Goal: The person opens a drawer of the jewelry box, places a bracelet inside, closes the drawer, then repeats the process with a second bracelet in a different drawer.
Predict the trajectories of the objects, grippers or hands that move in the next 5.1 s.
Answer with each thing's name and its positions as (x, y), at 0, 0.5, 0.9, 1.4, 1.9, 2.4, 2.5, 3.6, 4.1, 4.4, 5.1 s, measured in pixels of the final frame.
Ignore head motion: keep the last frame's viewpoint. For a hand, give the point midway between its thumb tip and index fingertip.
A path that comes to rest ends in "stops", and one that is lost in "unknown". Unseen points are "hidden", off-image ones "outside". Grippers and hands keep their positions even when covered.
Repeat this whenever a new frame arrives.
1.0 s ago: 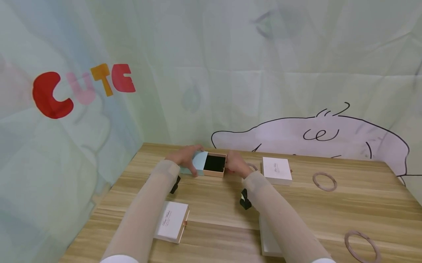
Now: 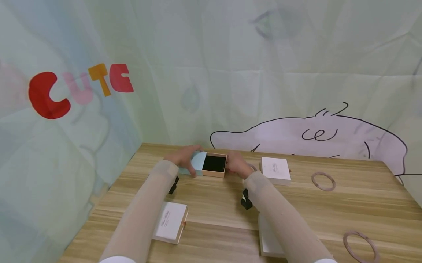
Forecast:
mauve bangle bracelet: (251, 168) (251, 168) (251, 168) (251, 168) (247, 172) (247, 171) (246, 171) (244, 168) (242, 165) (239, 164) (235, 161)
right hand: (220, 165) (222, 164) (223, 164) (229, 164) (233, 171) (235, 171) (235, 171) (233, 165) (229, 161) (226, 161) (221, 160)

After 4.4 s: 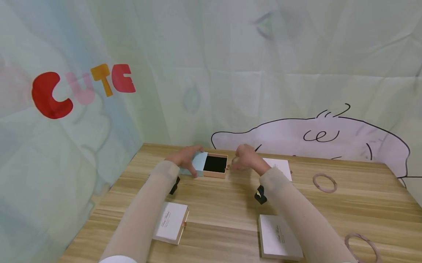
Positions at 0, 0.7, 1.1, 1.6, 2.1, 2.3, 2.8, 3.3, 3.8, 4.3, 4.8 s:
mauve bangle bracelet: (240, 164) (237, 162) (232, 161) (227, 160) (222, 161) (221, 160) (217, 161) (215, 162) stops
right hand: (227, 162) (222, 160) (218, 158) (213, 159) (209, 161) (207, 161) (204, 162) (202, 162) stops

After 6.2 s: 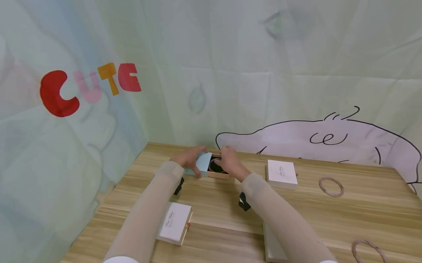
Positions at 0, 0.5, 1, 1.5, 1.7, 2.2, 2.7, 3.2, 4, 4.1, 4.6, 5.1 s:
right hand: (211, 161) (221, 159) (225, 161) (227, 168) (226, 169) (227, 169) (226, 169) (224, 169) (222, 168) stops

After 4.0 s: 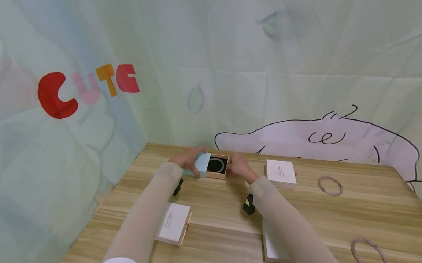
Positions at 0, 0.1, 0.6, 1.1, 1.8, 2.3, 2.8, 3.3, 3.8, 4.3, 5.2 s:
right hand: (221, 168) (221, 168) (220, 168) (219, 168) (217, 167) (215, 167) (214, 167) (213, 167) (212, 166) stops

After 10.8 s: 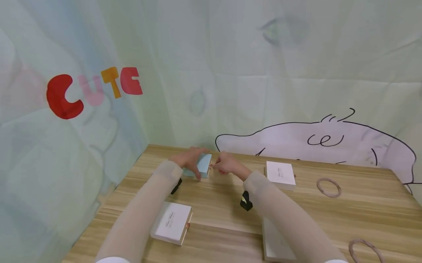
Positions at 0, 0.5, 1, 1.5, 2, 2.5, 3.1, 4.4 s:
left hand: (198, 164) (206, 164) (215, 171) (227, 181) (243, 192) (257, 207) (271, 224) (284, 237)
right hand: (207, 168) (215, 169) (224, 176) (236, 185) (250, 193) (266, 203) (288, 218) (291, 236)

